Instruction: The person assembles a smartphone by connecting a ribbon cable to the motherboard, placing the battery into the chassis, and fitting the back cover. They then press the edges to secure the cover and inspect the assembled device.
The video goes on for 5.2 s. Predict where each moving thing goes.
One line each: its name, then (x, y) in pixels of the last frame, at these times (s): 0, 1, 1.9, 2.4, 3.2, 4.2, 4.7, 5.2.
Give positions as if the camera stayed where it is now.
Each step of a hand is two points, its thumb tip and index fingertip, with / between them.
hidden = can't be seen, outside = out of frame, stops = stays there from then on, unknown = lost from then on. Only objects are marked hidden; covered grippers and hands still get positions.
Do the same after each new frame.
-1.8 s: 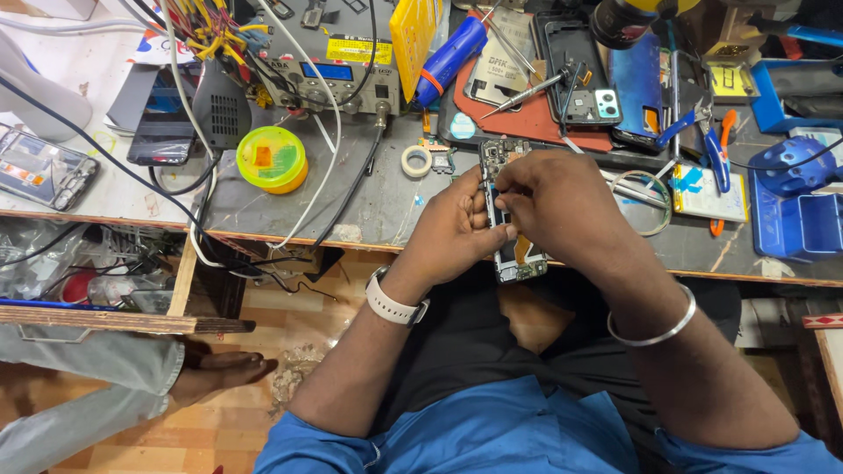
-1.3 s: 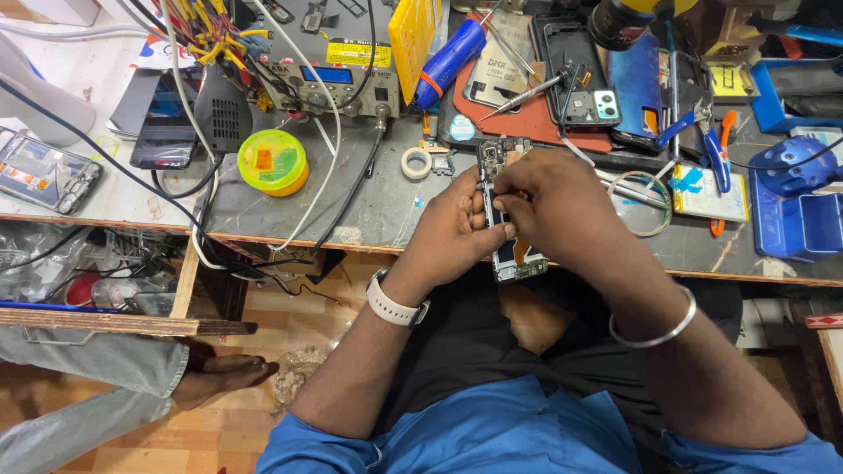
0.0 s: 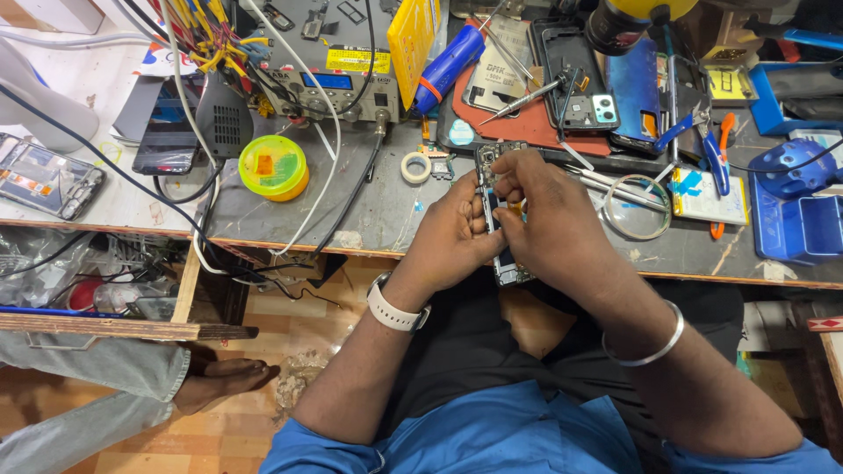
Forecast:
left hand: (502, 232)/(504, 174) (506, 240)/(509, 172) (487, 213)/(496, 167) (486, 212)/(496, 165) (500, 203)/(493, 195) (503, 205)/(495, 198) (501, 204)/(490, 203) (500, 208)/(488, 205)
right hand: (499, 213)/(499, 168) (502, 205)/(504, 193) (548, 239)/(544, 225) (699, 206)/(685, 185) (508, 198)/(508, 180) (508, 205)/(501, 192) (511, 208)/(494, 193) (511, 212)/(492, 194)

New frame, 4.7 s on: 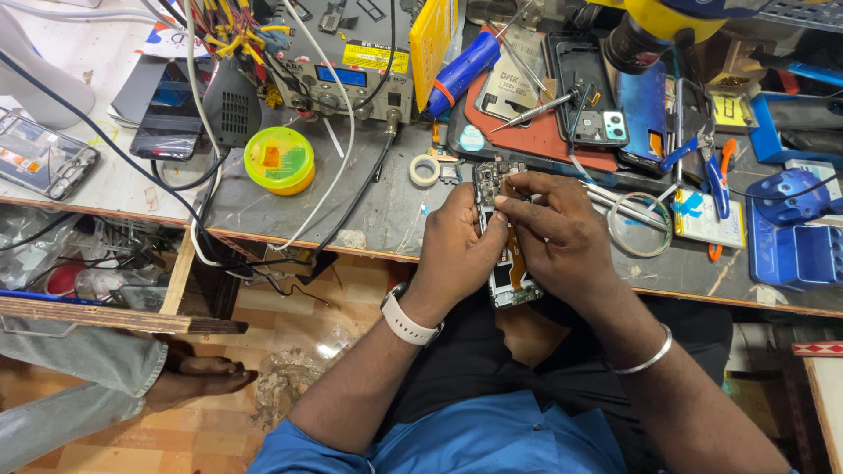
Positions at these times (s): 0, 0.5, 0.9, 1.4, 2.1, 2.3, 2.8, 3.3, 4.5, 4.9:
left hand: (503, 213)/(492, 211) (502, 216)/(490, 213) (503, 217)/(493, 207) (504, 216)/(488, 214) (502, 223)/(500, 210) (495, 217)/(500, 206) (494, 213)/(502, 196) (492, 213)/(501, 200) stops
right hand: (514, 218)/(498, 201) (513, 221)/(496, 202) (509, 221)/(503, 200) (518, 226)/(498, 202) (512, 219)/(515, 204) (512, 218)/(515, 206) (522, 215)/(524, 200) (504, 207)/(510, 192) (506, 205)/(506, 190) (510, 213)/(503, 196)

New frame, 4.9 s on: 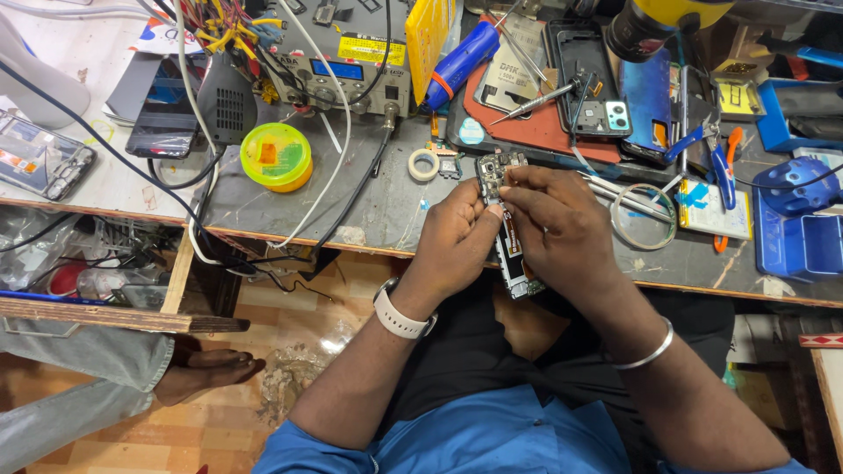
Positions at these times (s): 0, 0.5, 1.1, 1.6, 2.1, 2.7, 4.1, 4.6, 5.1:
open smartphone chassis: (510, 225) (507, 225) (511, 228) (508, 227) (504, 230) (505, 221) (465, 192) (452, 186) (456, 190)
white battery with yellow edges: (714, 209) (714, 209) (714, 209) (714, 209) (714, 209) (714, 209) (714, 209) (714, 209) (694, 211)
blue-handled cutting pliers: (709, 145) (709, 145) (709, 145) (709, 145) (709, 145) (709, 145) (709, 145) (709, 145) (686, 147)
left hand: (499, 207)/(505, 200) (496, 208)/(500, 203) (500, 214)/(506, 208) (499, 210)/(496, 214) (495, 215)/(497, 210) (501, 217)/(498, 185) (453, 186)/(452, 157) (435, 173)/(440, 151) (442, 178)/(441, 154)
right hand: (512, 207)/(505, 190) (508, 210)/(498, 190) (510, 210)/(506, 193) (511, 216)/(500, 193) (509, 219)/(499, 195) (520, 204)/(554, 149) (697, 271)/(724, 199) (657, 260)/(689, 249) (689, 197)/(704, 195)

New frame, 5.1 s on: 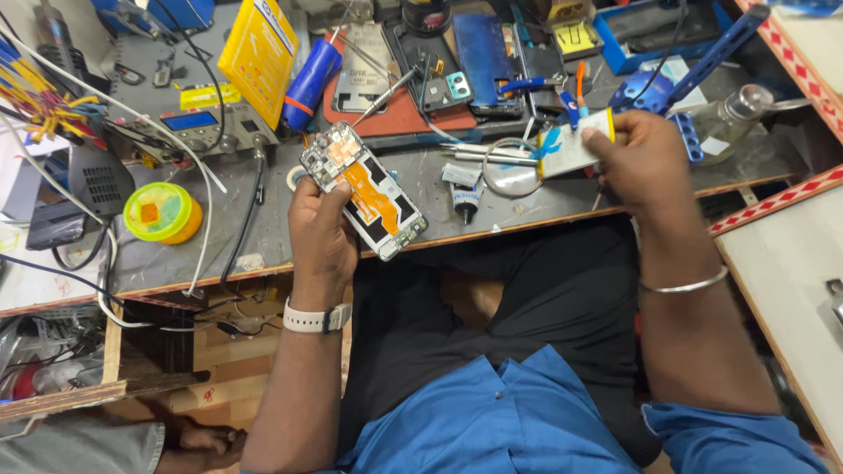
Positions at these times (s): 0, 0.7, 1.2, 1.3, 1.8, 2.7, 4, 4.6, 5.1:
open smartphone chassis: (364, 191) (380, 183) (389, 180) (394, 181) (401, 181) (400, 179) (416, 184) stops
white battery with yellow edges: (577, 145) (654, 135) (466, 206) (429, 200) (396, 201) (390, 200) (407, 205) stops
left hand: (346, 184)/(340, 163) (374, 187)/(358, 157) (372, 178)/(371, 153) (361, 170)/(374, 155) (389, 183)/(388, 158) (389, 188)/(382, 150) (406, 194)/(399, 158) stops
right hand: (583, 133)/(600, 126) (655, 143)/(673, 131) (507, 199)/(511, 160) (467, 201)/(473, 162) (431, 198)/(427, 172) (426, 191)/(422, 175) (426, 151)/(424, 147) (433, 157)/(432, 153) (430, 153)/(428, 152)

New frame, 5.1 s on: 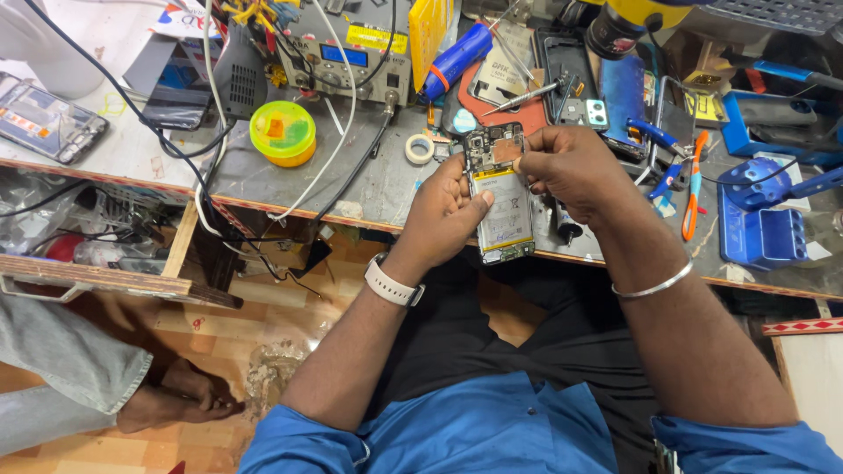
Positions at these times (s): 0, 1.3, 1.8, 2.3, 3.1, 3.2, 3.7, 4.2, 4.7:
open smartphone chassis: (501, 194) (457, 175) (458, 168) (452, 145) (452, 149) (455, 151) (466, 155) (467, 156) (478, 148)
white battery with yellow edges: (503, 211) (463, 186) (463, 179) (455, 160) (455, 163) (459, 166) (470, 170) (470, 170) (483, 163)
small black speaker module: hidden hidden hidden hidden hidden hidden hidden (625, 62) (568, 177)
left hand: (490, 196)/(494, 159) (440, 170)/(433, 145) (443, 181)/(435, 146) (464, 210)/(445, 135) (467, 210)/(429, 121) (471, 214)/(429, 123) (480, 218)/(434, 124) (477, 219)/(434, 127) (485, 209)/(445, 121)
right hand: (519, 167)/(516, 165) (561, 260)/(587, 242) (477, 224)/(478, 190) (486, 221)/(508, 181) (549, 65)/(575, 57) (539, 67)/(574, 50) (533, 74)/(551, 50) (613, 27)/(620, 8) (592, 168)/(590, 161)

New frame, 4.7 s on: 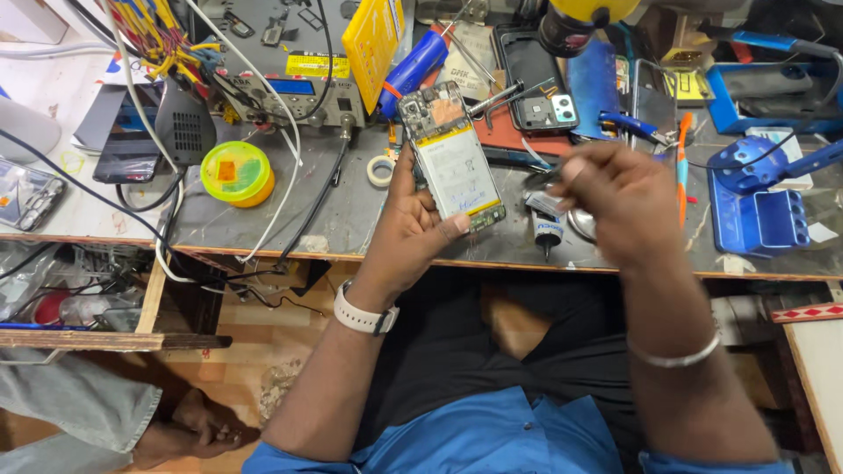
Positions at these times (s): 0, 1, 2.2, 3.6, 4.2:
open smartphone chassis: (450, 158) (446, 146) (441, 144) (437, 146) (435, 148)
white battery with yellow edges: (457, 172) (453, 160) (449, 162) stops
black cover plate with teal camera housing: (545, 112) (545, 112) (545, 112) (651, 81) (681, 45)
small black speaker module: (549, 176) (477, 206) (471, 208) stops
slim silver screwdriver: (494, 99) (494, 99) (494, 99) (559, 97) (574, 86)
left hand: (465, 222)/(414, 134) (456, 216)/(402, 128) (450, 221)/(399, 128) stops
right hand: (573, 165)/(571, 158) (491, 197)/(510, 175) (487, 196)/(483, 191) (606, 102)/(665, 59) (671, 84)/(682, 53)

